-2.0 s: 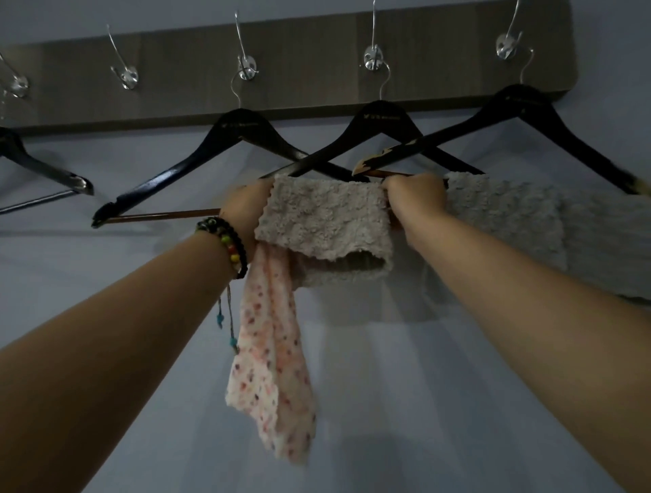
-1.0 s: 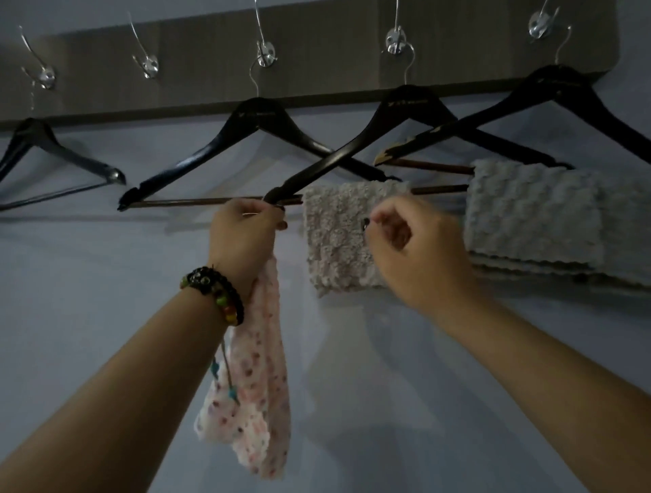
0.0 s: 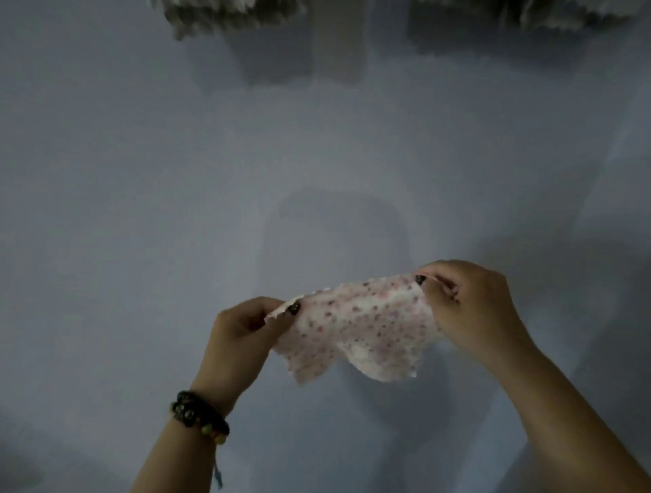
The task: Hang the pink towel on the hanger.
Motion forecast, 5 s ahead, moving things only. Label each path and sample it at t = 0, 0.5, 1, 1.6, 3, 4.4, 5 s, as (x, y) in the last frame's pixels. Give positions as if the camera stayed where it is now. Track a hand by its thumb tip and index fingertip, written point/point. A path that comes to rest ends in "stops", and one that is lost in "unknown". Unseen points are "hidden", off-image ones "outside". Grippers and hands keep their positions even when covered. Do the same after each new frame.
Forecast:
pale pink speckled cloth: (356, 323) (350, 426) (363, 406) (373, 405) (351, 144) outside outside
left hand: (291, 310)/(298, 321) (332, 350)/(341, 355) (339, 352)/(354, 349) (351, 350)/(359, 344) outside outside outside
right hand: (431, 280)/(420, 287) (412, 392)/(383, 376) (368, 356)/(374, 360) (371, 344)/(385, 359) (475, 7)/outside outside outside

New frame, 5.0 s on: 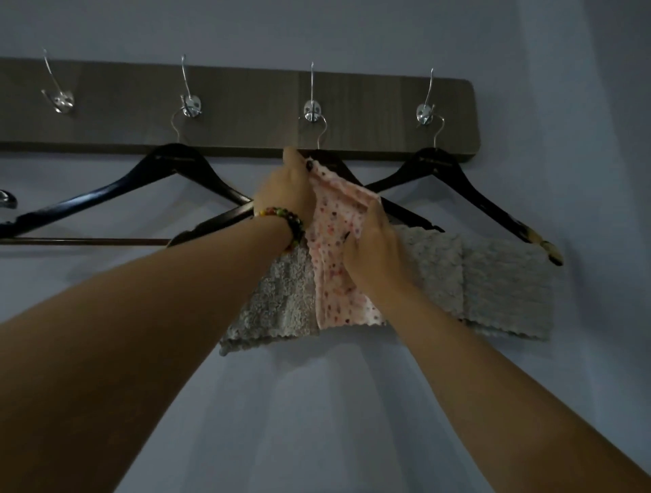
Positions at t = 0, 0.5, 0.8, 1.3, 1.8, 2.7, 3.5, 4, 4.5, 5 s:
pale pink speckled cloth: (338, 252) (376, 263) (393, 276) (404, 279) (392, 274) (365, 254) (363, 259) (346, 267) stops
left hand: (300, 175)/(296, 166) (329, 193)/(319, 188) (342, 191)/(348, 203) (338, 227)/(347, 221) (353, 271)/(357, 261) (324, 239)/(321, 234) (324, 219)/(330, 238) (298, 333)/(280, 314) outside unknown
right hand: (352, 234)/(377, 195) (389, 209)/(401, 226) (392, 196)/(402, 181) (386, 218)/(393, 221) (421, 212)/(417, 213) (391, 218)/(390, 214) (399, 244)/(394, 222) (375, 364)/(368, 300) outside unknown

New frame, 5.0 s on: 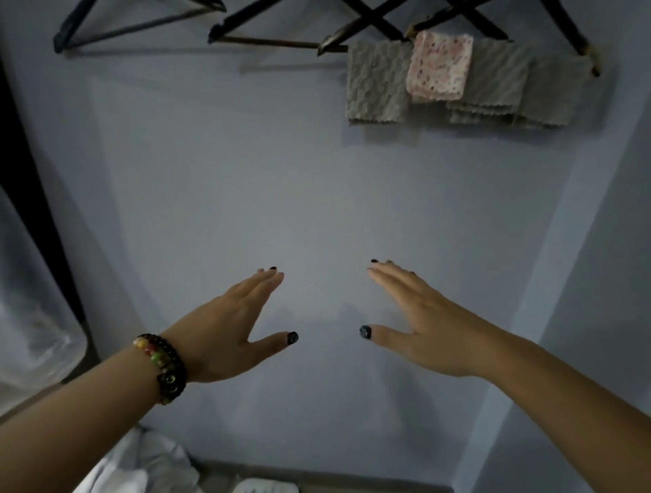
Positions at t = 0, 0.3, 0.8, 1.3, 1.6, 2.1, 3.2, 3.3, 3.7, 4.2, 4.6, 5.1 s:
left hand: (295, 335)/(285, 264) (262, 467)/(246, 357) outside outside outside outside outside outside outside outside outside (9, 460)/(33, 440)
right hand: (362, 326)/(368, 261) (322, 432)/(325, 344) outside outside outside outside outside outside outside outside outside (28, 431)/(21, 436)

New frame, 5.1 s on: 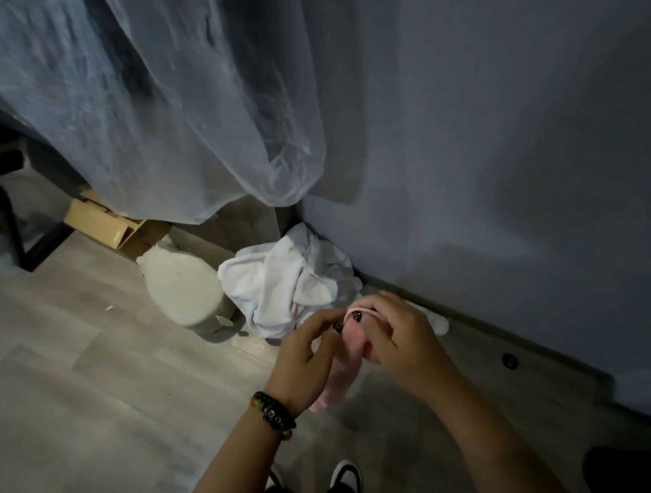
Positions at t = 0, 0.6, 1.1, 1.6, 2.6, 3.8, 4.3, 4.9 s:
coral pink towel: (346, 358) outside hidden outside hidden outside outside hidden
left hand: (333, 331)/(353, 314) (649, 389)/(608, 407) outside outside outside outside outside outside
right hand: (360, 313)/(349, 313) outside outside outside outside outside outside outside

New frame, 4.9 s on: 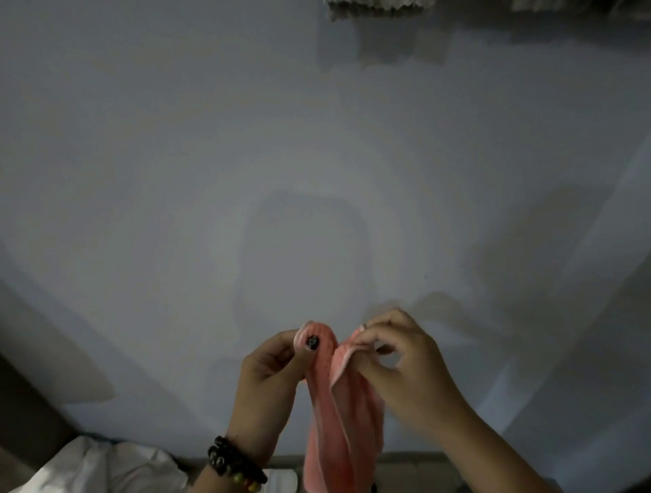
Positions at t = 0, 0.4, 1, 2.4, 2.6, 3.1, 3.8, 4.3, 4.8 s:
coral pink towel: (344, 412) (347, 420) (349, 422) (343, 304) (360, 299) (357, 295) (382, 298) (358, 337) (362, 361)
left hand: (313, 343)/(323, 339) (318, 343)/(334, 338) (337, 349)/(352, 343) (247, 222)/(256, 236) (246, 220)/(259, 231) (244, 205)/(258, 216) (256, 211)/(264, 222) (291, 237)/(302, 248) (328, 271)/(350, 284)
right hand: (345, 353)/(349, 355) (334, 342)/(337, 352) (347, 342)/(363, 358) (437, 275)/(450, 271) (460, 258)/(479, 251) (460, 231)/(500, 250) (510, 208)/(532, 222) (469, 281)/(445, 280) (402, 287)/(400, 286)

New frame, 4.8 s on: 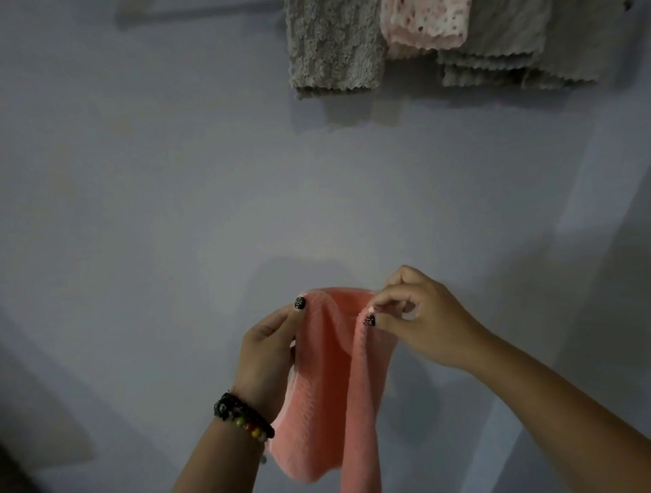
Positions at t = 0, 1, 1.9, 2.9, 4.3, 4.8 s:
coral pink towel: (336, 386) (330, 386) (337, 415) (350, 434) (373, 366) (419, 313)
left hand: (303, 305)/(323, 315) (308, 320)/(322, 309) (322, 357)/(338, 345) (298, 382)/(314, 389) (383, 292)/(381, 289) (418, 201)/(429, 193)
right hand: (369, 316)/(365, 314) (353, 322)/(368, 344) (388, 367)/(389, 362) (405, 382)/(413, 388) (428, 305)/(430, 269) (442, 236)/(434, 233)

